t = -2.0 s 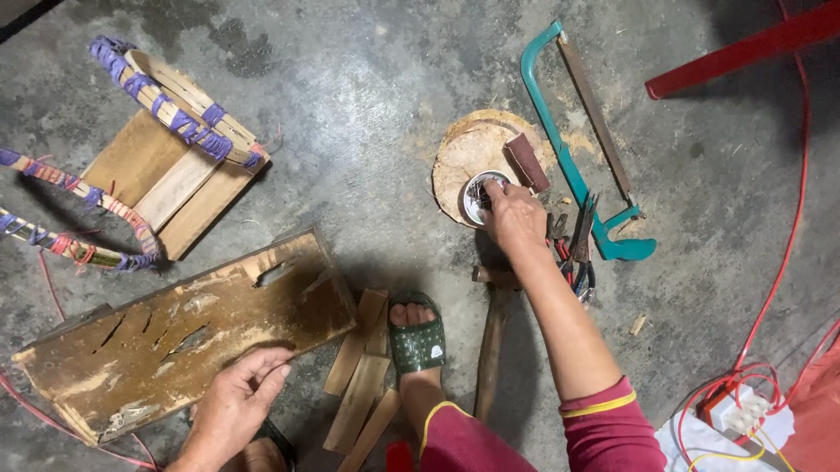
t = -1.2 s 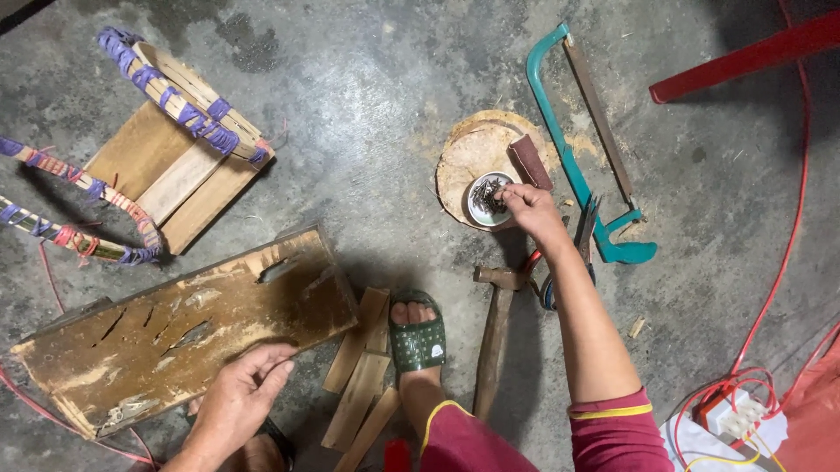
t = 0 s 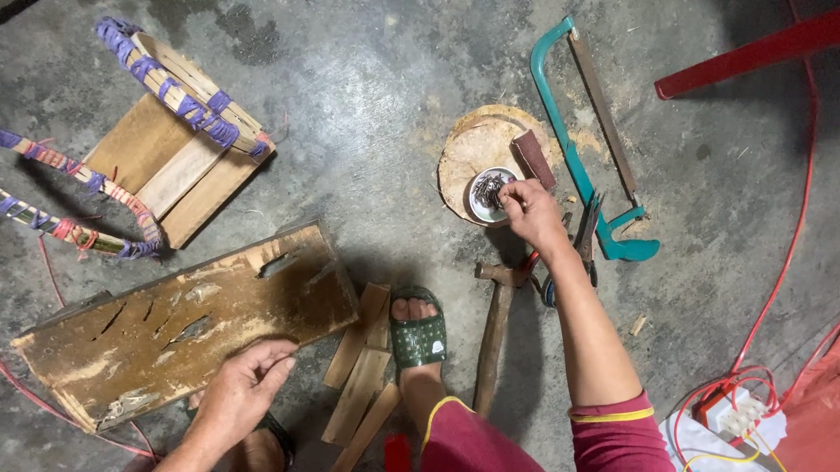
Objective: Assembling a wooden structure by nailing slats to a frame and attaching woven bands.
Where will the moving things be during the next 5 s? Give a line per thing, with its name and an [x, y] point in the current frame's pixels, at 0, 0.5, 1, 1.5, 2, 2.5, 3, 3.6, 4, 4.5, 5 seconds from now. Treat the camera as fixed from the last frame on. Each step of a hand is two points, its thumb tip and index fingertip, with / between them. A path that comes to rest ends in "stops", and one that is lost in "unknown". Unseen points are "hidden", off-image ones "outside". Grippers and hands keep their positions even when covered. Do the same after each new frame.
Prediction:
claw hammer with wooden handle: [495, 324] [495, 324] [495, 324] [495, 324] [495, 324] [505, 303] [505, 323] [418, 329] [386, 324] [387, 319] [384, 318]
small metal nail: [503, 194] [462, 229] [410, 274] [347, 328] hidden hidden hidden hidden hidden hidden [350, 292]
left hand: [286, 368]/[293, 351] [287, 369]/[295, 351] [290, 372]/[297, 352] [343, 341]/[353, 328] [328, 310]/[328, 310] [312, 299]/[308, 290] [305, 285]/[304, 298] [331, 289]/[330, 299] [336, 287]/[323, 309] [358, 304]/[351, 301] [340, 290]/[338, 298]
right hand: [507, 202]/[502, 199] [500, 194]/[501, 189] [500, 184]/[496, 179] [352, 328]/[337, 328] [407, 302]/[402, 283] [499, 317]/[529, 297] [500, 336]/[519, 309] [436, 343]/[445, 303] [415, 338]/[420, 295] [409, 331]/[412, 298] [409, 331]/[409, 299]

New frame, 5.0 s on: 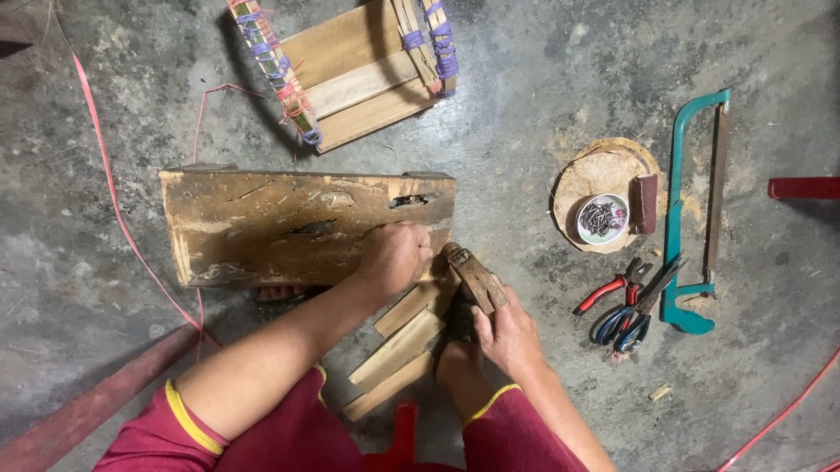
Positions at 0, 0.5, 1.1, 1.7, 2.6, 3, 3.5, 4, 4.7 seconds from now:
right hand: [474, 309]/[482, 280] [474, 312]/[473, 287] [476, 309]/[480, 277] [475, 307]/[481, 274] [467, 299]/[465, 270] [484, 305]/[484, 273] [477, 304]/[476, 279] [482, 311]/[476, 279] [483, 304]/[479, 273]

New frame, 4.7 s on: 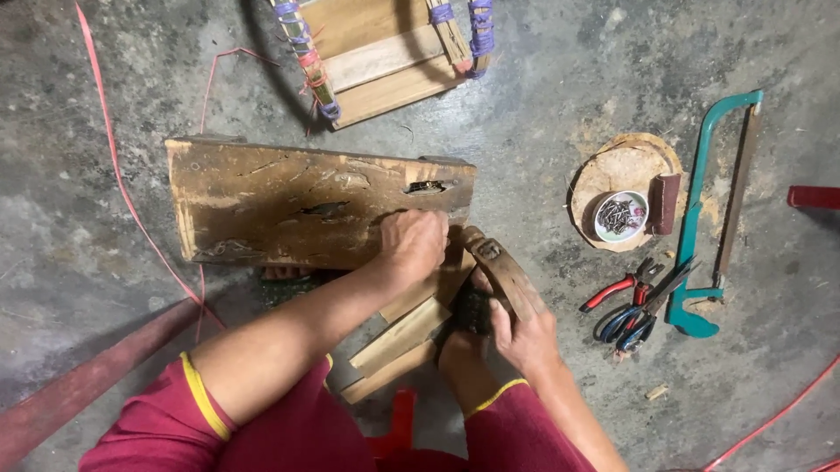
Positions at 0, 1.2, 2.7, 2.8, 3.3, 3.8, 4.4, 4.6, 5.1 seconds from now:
claw hammer with wooden handle: [501, 277] [517, 286] [476, 275] [479, 274] [475, 271] [492, 277] stops
left hand: [435, 243]/[437, 249] [429, 232]/[436, 230] [438, 249]/[428, 243] [437, 252]/[429, 244] [428, 240]/[430, 242] [434, 238]/[426, 241] [428, 233]/[440, 223] [436, 237]/[424, 223] [435, 240]/[439, 249]
right hand: [493, 300]/[491, 268] [505, 314]/[515, 296] [470, 298]/[480, 267] [471, 300]/[480, 266] [473, 299]/[485, 280] [482, 299]/[491, 267] [486, 303]/[489, 302] [488, 304]/[489, 299] [482, 303]/[488, 286]

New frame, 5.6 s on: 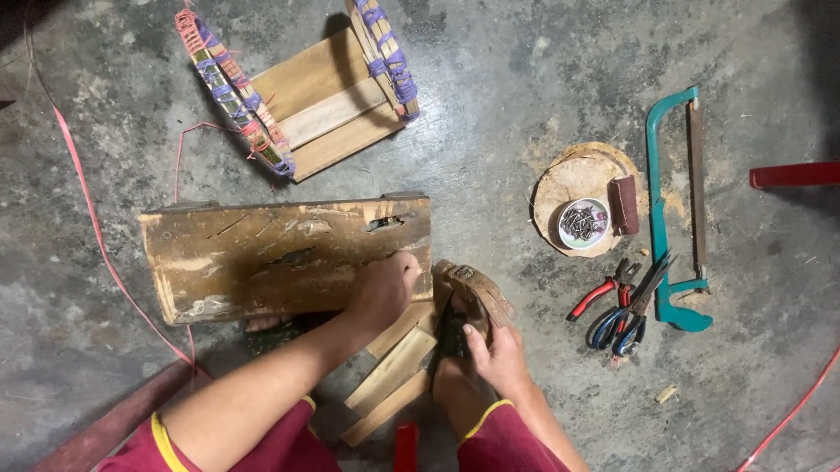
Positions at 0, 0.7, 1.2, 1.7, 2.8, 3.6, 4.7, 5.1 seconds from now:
right hand: [468, 327]/[476, 342] [463, 322]/[469, 331] [463, 323]/[473, 313] [461, 324]/[466, 293] [462, 327]/[465, 294] [463, 330]/[468, 302] [466, 331]/[480, 300] [466, 329]/[478, 301]

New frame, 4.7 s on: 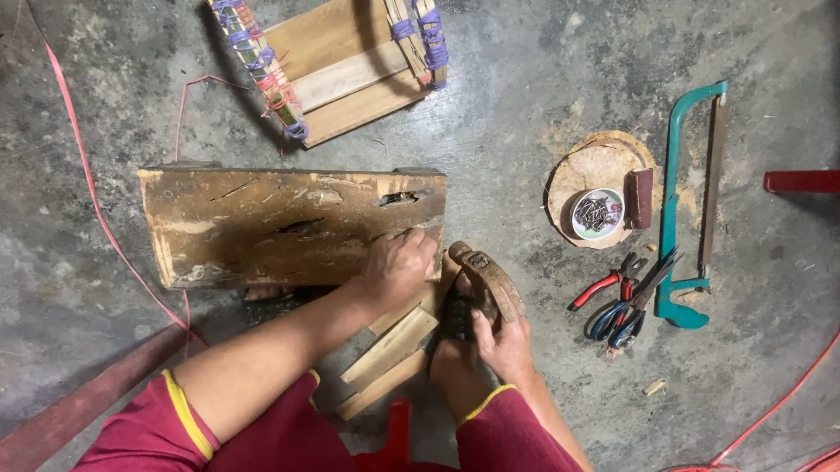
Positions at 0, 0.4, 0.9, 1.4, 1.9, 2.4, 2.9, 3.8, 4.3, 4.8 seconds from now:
left hand: [427, 251]/[423, 257] [425, 246]/[422, 247] [437, 223]/[430, 231] [428, 246]/[418, 253] [415, 253]/[408, 260] [417, 255]/[413, 254] [416, 256]/[414, 259] [421, 244]/[411, 255] [423, 251]/[411, 259] [418, 247]/[411, 260]
right hand: [471, 315]/[487, 285] [471, 313]/[485, 286] [478, 316]/[489, 298] [474, 320]/[487, 296] [477, 320]/[488, 296] [474, 315]/[482, 331] [472, 317]/[485, 281] stops

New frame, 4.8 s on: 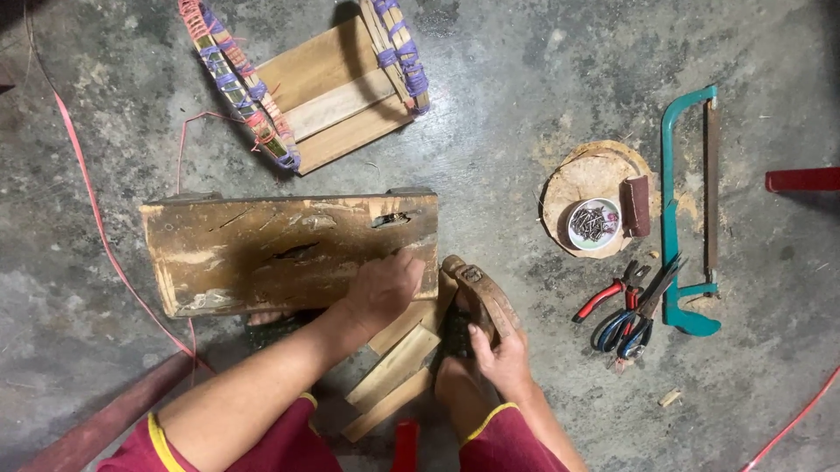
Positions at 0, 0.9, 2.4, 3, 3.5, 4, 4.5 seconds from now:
claw hammer with wooden handle: [483, 299] [480, 298] [469, 296] [464, 302] [462, 302] [493, 296] [491, 298]
right hand: [472, 327]/[478, 292] [468, 325]/[475, 292] [464, 324]/[465, 298] [462, 327]/[458, 302] [459, 327]/[462, 299] [480, 333]/[489, 304] [479, 333]/[488, 306]

